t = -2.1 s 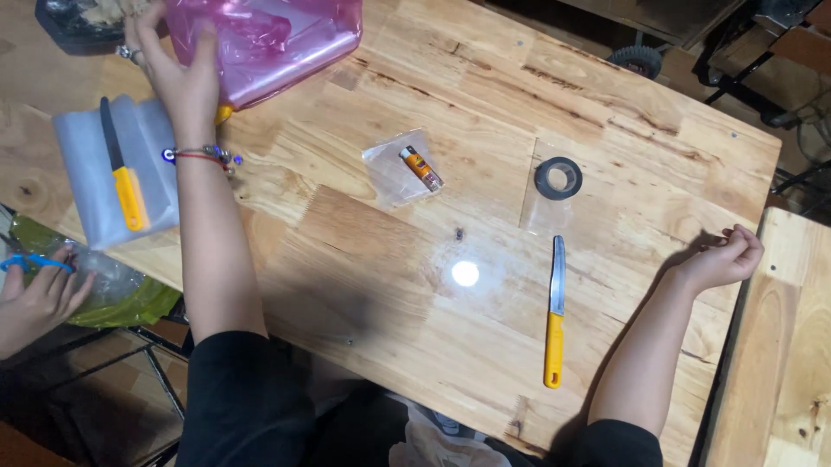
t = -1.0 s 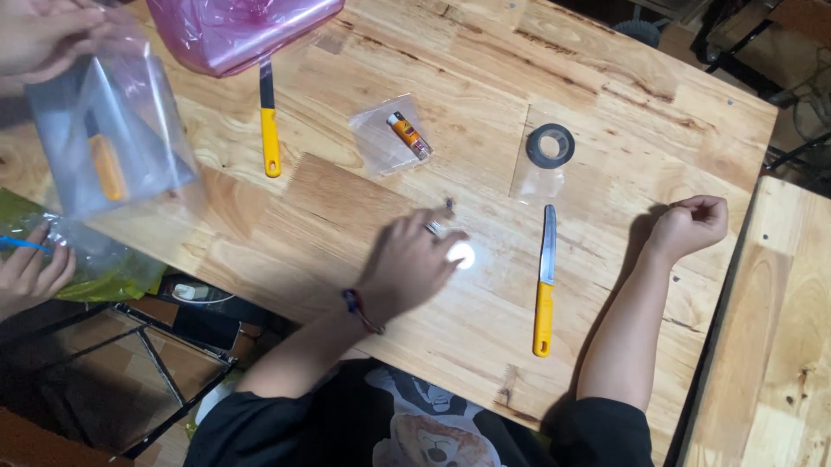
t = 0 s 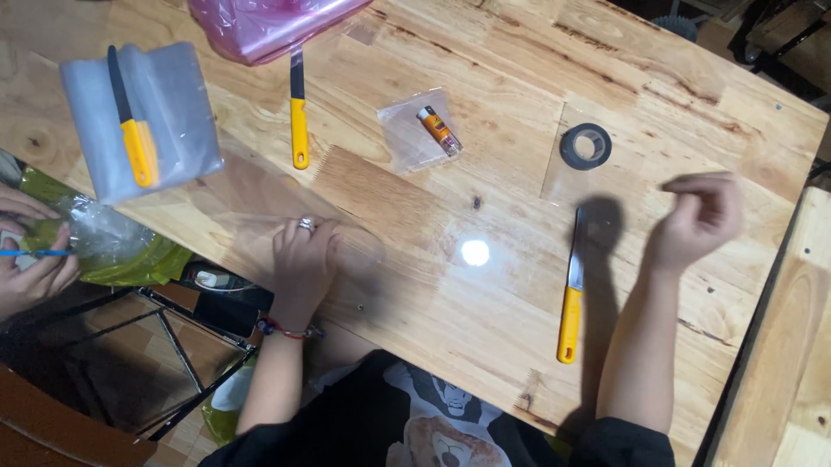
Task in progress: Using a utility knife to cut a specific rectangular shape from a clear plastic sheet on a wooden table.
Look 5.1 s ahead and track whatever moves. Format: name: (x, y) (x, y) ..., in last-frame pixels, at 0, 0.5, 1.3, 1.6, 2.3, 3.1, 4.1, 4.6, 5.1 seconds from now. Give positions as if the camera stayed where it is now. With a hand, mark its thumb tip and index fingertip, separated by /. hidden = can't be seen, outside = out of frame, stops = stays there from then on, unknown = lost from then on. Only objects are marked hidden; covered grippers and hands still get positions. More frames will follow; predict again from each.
yellow-handled knife: (299, 104) (295, 101) (319, 160) (314, 165) (303, 171) stops
large clear plastic sheet: (279, 227) (257, 195) (285, 179) (290, 180) (315, 182) (306, 174) stops
black tape roll: (586, 147) (586, 147) (586, 147) (586, 147) (586, 147) (586, 147) (587, 153) (613, 154) (610, 153)
small clear plastic sheet: (575, 160) (575, 160) (575, 160) (575, 160) (575, 160) (575, 160) (575, 164) (524, 177) (486, 269)
left hand: (336, 234)/(337, 223) (325, 257)/(302, 172) (254, 147)/(272, 95) (264, 138)/(283, 91) (287, 101)/(312, 50) (301, 140)/(291, 123) (568, 175)/(576, 137) (489, 201)/(508, 155) (459, 285)/(438, 224)
right hand: (681, 194)/(672, 193) (290, 139)/(296, 119) (314, 203)/(313, 191) (307, 208)/(308, 186) (401, 225)/(393, 220) (413, 97)/(407, 64) (600, 180)/(607, 157) (605, 175)/(626, 153) (510, 286)/(524, 235)

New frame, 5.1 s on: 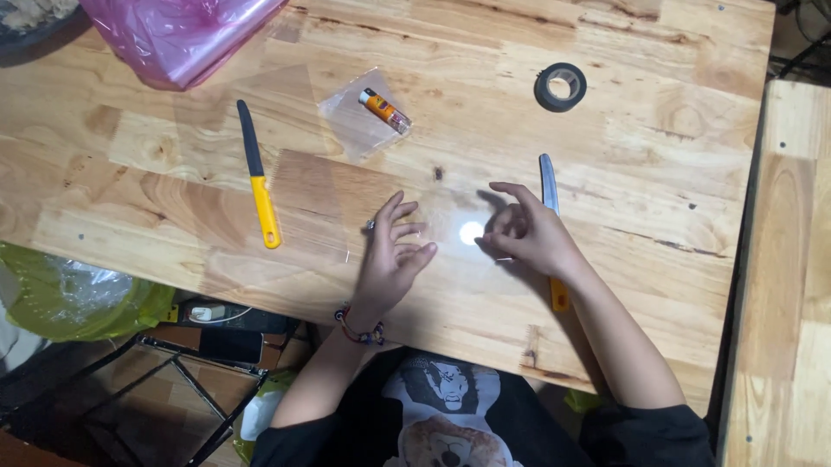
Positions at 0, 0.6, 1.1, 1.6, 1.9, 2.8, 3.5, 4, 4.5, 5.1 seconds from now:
small clear plastic sheet: (461, 231) (473, 266) (480, 270) (475, 265) (464, 266) (490, 268) (459, 244) (460, 221) (460, 223) (455, 228)
left hand: (432, 249)/(400, 195) (416, 257)/(447, 229) (440, 285)/(444, 259) (444, 294)/(430, 245) (445, 294)/(430, 241) (450, 297)/(429, 242) (451, 288)/(435, 233) (436, 249)/(438, 215) (441, 266)/(444, 255) (430, 269)/(432, 219)
right hand: (488, 242)/(491, 188) (519, 250)/(554, 188) (544, 236)/(575, 182) (540, 240)/(561, 190) (509, 251)/(525, 204) (544, 240)/(560, 211) (467, 282)/(454, 260) (464, 271)/(453, 268) (458, 271)/(443, 267) (462, 266)/(455, 259)

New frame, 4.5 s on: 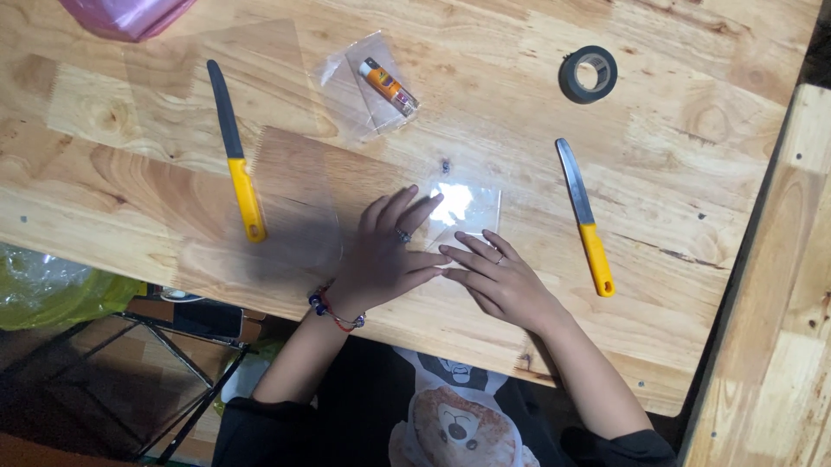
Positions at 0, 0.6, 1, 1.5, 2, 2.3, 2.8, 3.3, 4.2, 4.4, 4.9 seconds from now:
small clear plastic sheet: (465, 227) (459, 233) (460, 229) (461, 228) (470, 232) (472, 229) (471, 219) (466, 218) (446, 207) (427, 199) (423, 200)
stack of small clear plastic pieces: (365, 88) (365, 88) (365, 88) (365, 88) (365, 88) (365, 88) (365, 88) (365, 88) (341, 103) (346, 108) (349, 110)
left hand: (442, 272)/(446, 261) (430, 274)/(434, 219) (429, 274)/(435, 217) (430, 274)/(435, 215) (461, 249)/(443, 204) (495, 232)/(494, 213) (492, 259)/(506, 230) (489, 262)/(494, 234) (489, 258)/(498, 239) (488, 256)/(483, 248) (486, 257)/(478, 254)
right hand: (461, 281)/(444, 274) (465, 277)/(458, 267) (474, 269)/(477, 250) (474, 273)/(492, 213) (477, 299)/(496, 201) (487, 279)/(498, 182) (490, 290)/(497, 182) (418, 96)/(425, 91) (337, 85)/(341, 69) (344, 104)/(334, 76) (337, 117)/(343, 53)

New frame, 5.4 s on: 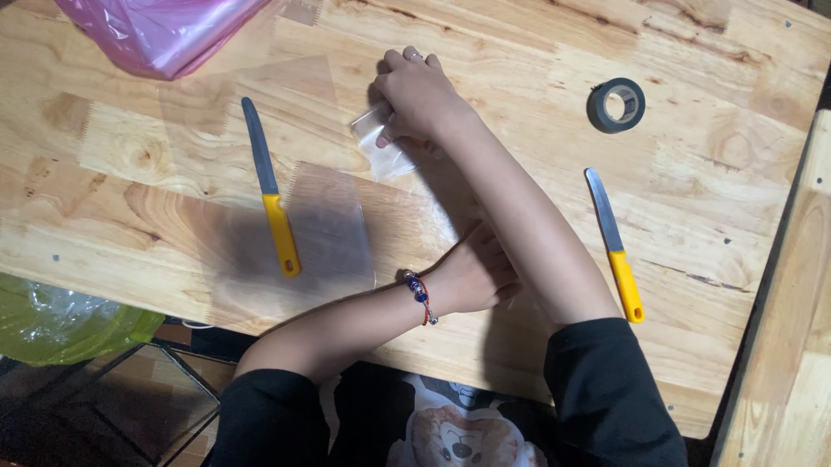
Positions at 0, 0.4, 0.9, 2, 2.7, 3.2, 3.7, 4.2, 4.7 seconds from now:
yellow-handled knife: (617, 250) (617, 250) (617, 250) (617, 250) (617, 250) (617, 250) (617, 250) (617, 250) (607, 288)
small clear plastic sheet: (451, 223) (474, 228) (493, 240) (493, 240) (498, 238) (502, 246) stops
orange lighter: hidden (423, 133) (459, 116) (451, 83) (455, 95) stops
stack of small clear plastic pieces: (387, 139) (395, 125) (434, 96) (431, 96) (442, 97) stops
left hand: (520, 279)/(504, 277) (520, 288)/(523, 267) (520, 288)/(530, 260) (521, 287)/(524, 261) (524, 286)/(538, 249) (522, 288)/(538, 240) (522, 293)/(538, 229) (519, 308)/(537, 228) (523, 308)/(537, 230)
right hand: (380, 150)/(378, 105) (401, 90)/(401, 100) (464, 66)/(453, 47) (441, 95)/(464, 80) (529, 298)/(530, 296) (535, 278)/(533, 274) (534, 262)/(533, 257) (558, 336)/(557, 331) (601, 318)/(611, 292)

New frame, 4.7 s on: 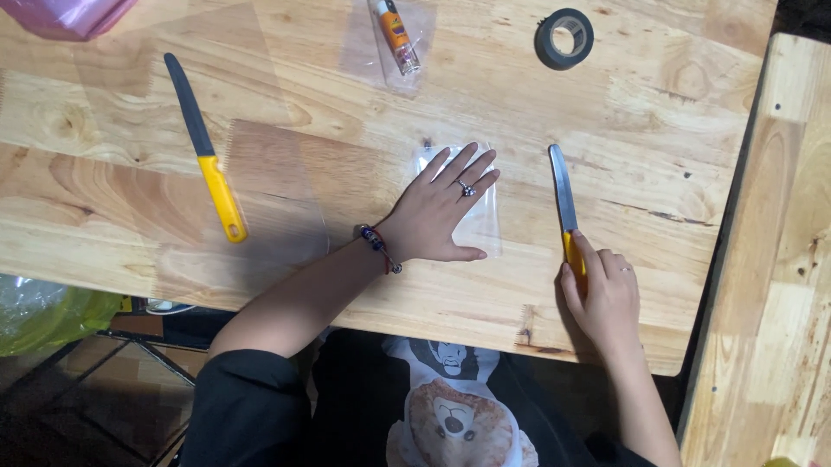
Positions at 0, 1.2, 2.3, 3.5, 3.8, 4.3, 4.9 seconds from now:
left hand: (485, 257)/(494, 175) (429, 174)/(447, 162) (449, 231)/(451, 161) (473, 206)/(455, 158) (474, 203)/(478, 159) (469, 230)/(487, 215) (465, 263)/(488, 218)
right hand: (568, 263)/(576, 235) (476, 270)/(462, 255) (477, 254)/(462, 241) (478, 250)/(488, 160) (476, 268)/(489, 161) (475, 271)/(488, 161) (560, 250)/(568, 222)

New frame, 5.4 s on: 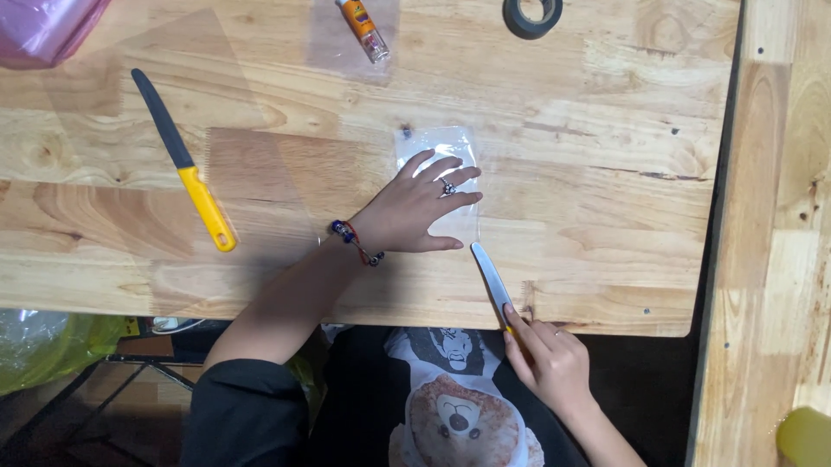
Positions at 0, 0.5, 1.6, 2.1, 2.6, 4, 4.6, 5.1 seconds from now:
yellow-handled knife: (506, 320) (502, 314) (500, 312) (481, 280) (479, 270) (491, 281) (478, 249) (482, 252)
left hand: (459, 247)/(477, 197) (460, 247)/(478, 197) (461, 246)/(479, 195) (461, 244)/(479, 198) (463, 243)/(478, 195) (463, 244)/(481, 177) stops
right hand: (510, 333)/(510, 308) (502, 322)/(503, 299) (500, 318)/(502, 298) (479, 292)/(480, 273) (476, 278)/(479, 259) (488, 289)/(489, 271) (475, 256)/(477, 239) (480, 260)/(480, 242)

